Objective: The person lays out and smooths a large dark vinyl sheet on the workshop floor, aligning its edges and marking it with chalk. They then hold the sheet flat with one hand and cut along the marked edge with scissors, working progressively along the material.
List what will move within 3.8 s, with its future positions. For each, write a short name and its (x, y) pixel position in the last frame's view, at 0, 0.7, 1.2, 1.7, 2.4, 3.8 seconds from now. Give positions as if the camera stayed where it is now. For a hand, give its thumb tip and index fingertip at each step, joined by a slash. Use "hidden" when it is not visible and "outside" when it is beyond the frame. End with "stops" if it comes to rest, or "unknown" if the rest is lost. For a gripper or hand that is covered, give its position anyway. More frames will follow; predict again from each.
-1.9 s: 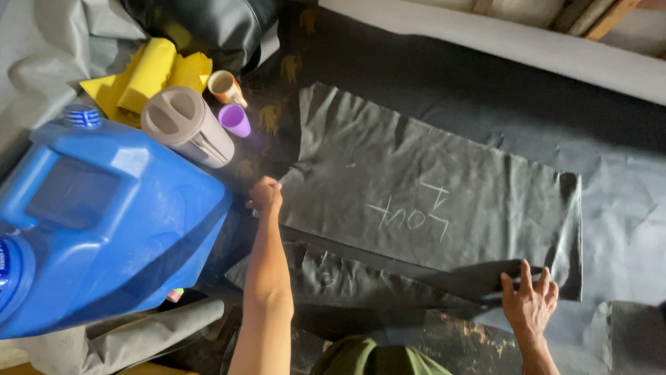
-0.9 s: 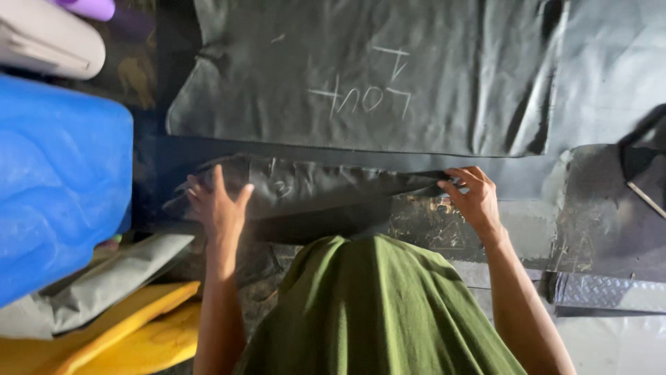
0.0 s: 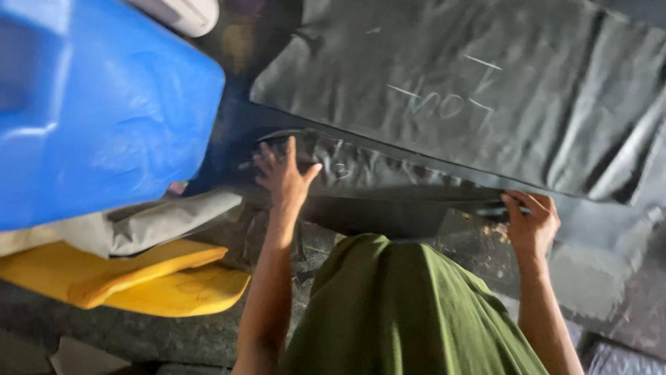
narrow tapered vinyl piece marked 3: (366, 173) (368, 176) (367, 174) (368, 176) (372, 178) (392, 177)
left hand: (321, 167)/(290, 138) (325, 165)/(291, 135) (323, 168)/(289, 138) (317, 170)/(286, 140) (314, 171)/(284, 139) (360, 186)/(352, 160)
right hand: (505, 197)/(512, 193) (506, 199)/(513, 193) (509, 199)/(514, 191) (509, 201)/(514, 194) (510, 201)/(514, 195) (524, 262)/(530, 254)

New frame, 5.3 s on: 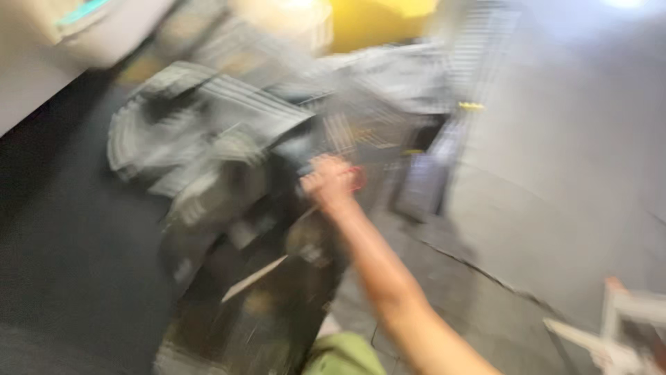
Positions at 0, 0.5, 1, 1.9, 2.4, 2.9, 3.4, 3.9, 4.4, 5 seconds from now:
small light blue box: hidden hidden hidden hidden (268, 145) (268, 145) (265, 135) (267, 155) outside outside
red-handled scissors: (352, 167) (352, 167) (352, 167) (352, 167) (352, 167) (352, 167) (343, 153) hidden hidden outside
crumpled gray chalk-marked vinyl piece: (193, 146) (193, 146) (193, 146) (195, 143) (187, 126) (186, 204) stops
right hand: (308, 179)/(316, 171) (328, 248)/(326, 230) (359, 237)/(353, 221) (354, 172)/(350, 164) (346, 144)/(347, 144) (345, 140)/(348, 140) (334, 155)/(344, 142) (324, 142)/(332, 137) (262, 220)/(260, 207) outside

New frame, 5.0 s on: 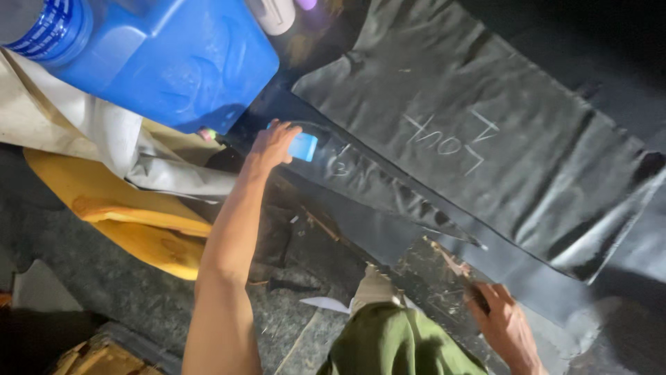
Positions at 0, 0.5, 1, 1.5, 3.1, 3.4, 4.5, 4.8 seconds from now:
small light blue box: (297, 145) (298, 147) (273, 135) stops
red-handled scissors: (463, 273) (453, 269) (506, 341) outside outside outside outside (508, 257)
left hand: (291, 158)/(303, 126) (298, 149)/(310, 122) (411, 246)/(420, 218) (451, 270)/(456, 239) (481, 290)/(488, 273) (456, 285)/(464, 270) (394, 227)/(394, 213) (373, 215)/(380, 200)
right hand: (468, 299)/(474, 284) (455, 289)/(463, 275) (494, 353)/(501, 348) outside outside outside outside (487, 267)/(499, 243)

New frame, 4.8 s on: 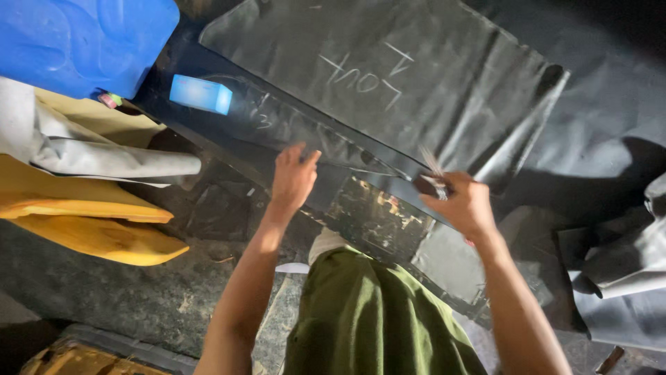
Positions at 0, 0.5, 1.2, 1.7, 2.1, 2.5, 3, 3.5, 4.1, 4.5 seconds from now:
red-handled scissors: (440, 182) (339, 149) (408, 172) (412, 173) (411, 171) (413, 174) stops
flat brown pointed weight: (427, 187) (339, 155) (350, 157) (350, 157) (357, 159) stops
left hand: (316, 166)/(320, 149) (316, 178)/(320, 159) (335, 131)/(336, 128) (334, 127)/(334, 128) (349, 160)/(350, 144) (351, 168)/(352, 164) (348, 169)/(353, 159) (354, 169)/(362, 146) (347, 172)/(351, 166) (345, 177)/(349, 170)
right hand: (424, 197)/(434, 172) (344, 166)/(346, 143) (391, 168)/(399, 163) (396, 166)/(402, 162) (393, 168)/(402, 162) (396, 169)/(403, 165) stops

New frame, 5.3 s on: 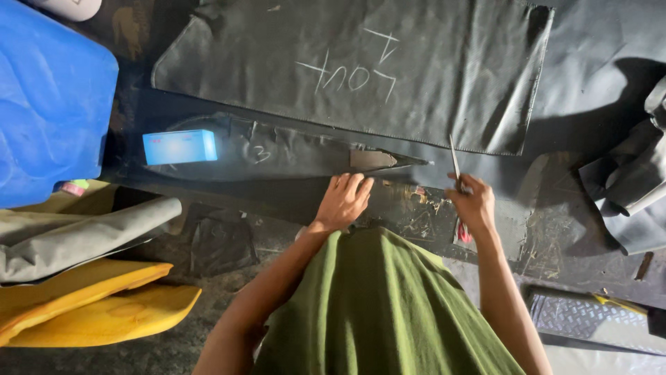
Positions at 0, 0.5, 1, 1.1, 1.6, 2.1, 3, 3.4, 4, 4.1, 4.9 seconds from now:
red-handled scissors: (459, 185) (454, 220) (457, 220) (457, 218) (454, 219) (454, 216) (434, 156) (439, 156) (440, 155) (442, 155) (402, 134)
left hand: (366, 196)/(369, 179) (361, 204)/(359, 179) (367, 211)/(361, 183) (367, 211)/(361, 183) (233, 180)/(224, 171) (159, 168)/(143, 155) (155, 153)/(114, 147) (141, 152)/(115, 155) (141, 150)/(119, 152) (142, 151)/(121, 151) (207, 170)/(195, 173)
right hand: (447, 193)/(451, 177) (451, 229)/(456, 213) (449, 224)/(459, 212) (449, 224)/(457, 213) (446, 222)/(454, 214) (442, 217)/(450, 211) (414, 161)/(424, 156) (419, 158)/(427, 154) (419, 157)/(427, 154) (422, 158)/(429, 156) (385, 149)/(393, 135)

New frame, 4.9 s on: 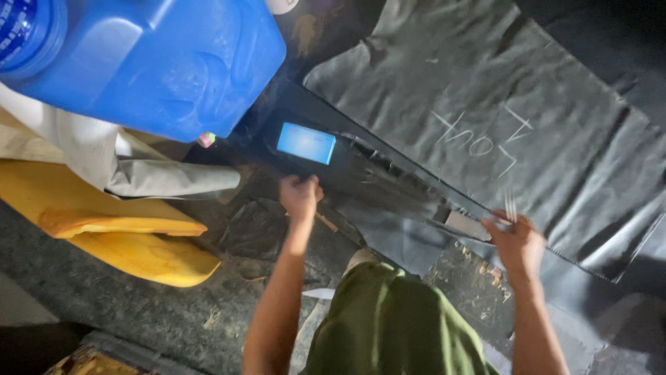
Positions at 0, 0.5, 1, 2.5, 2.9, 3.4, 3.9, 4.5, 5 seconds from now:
small light blue box: (306, 144) (306, 144) (306, 144) (306, 144) (306, 144) (306, 144) (306, 144) (310, 145) (332, 146)
red-handled scissors: (512, 217) (345, 121) (348, 115) (545, 256) (549, 260) (457, 258) (445, 270) stops
left hand: (314, 171)/(300, 169) (325, 169)/(330, 178) (325, 169)/(328, 178) (448, 188)/(448, 191) (439, 192)/(442, 180) (295, 176)/(290, 172) (273, 145)/(274, 134) (286, 147)/(295, 129) (291, 149)/(298, 131)
right hand: (484, 221)/(495, 211) (338, 132)/(347, 122) (340, 127)/(350, 124) (522, 255)/(528, 247) (524, 257)/(532, 247) (467, 271)/(465, 261) (395, 236)/(400, 213) (320, 167)/(323, 127) (341, 168)/(346, 130)

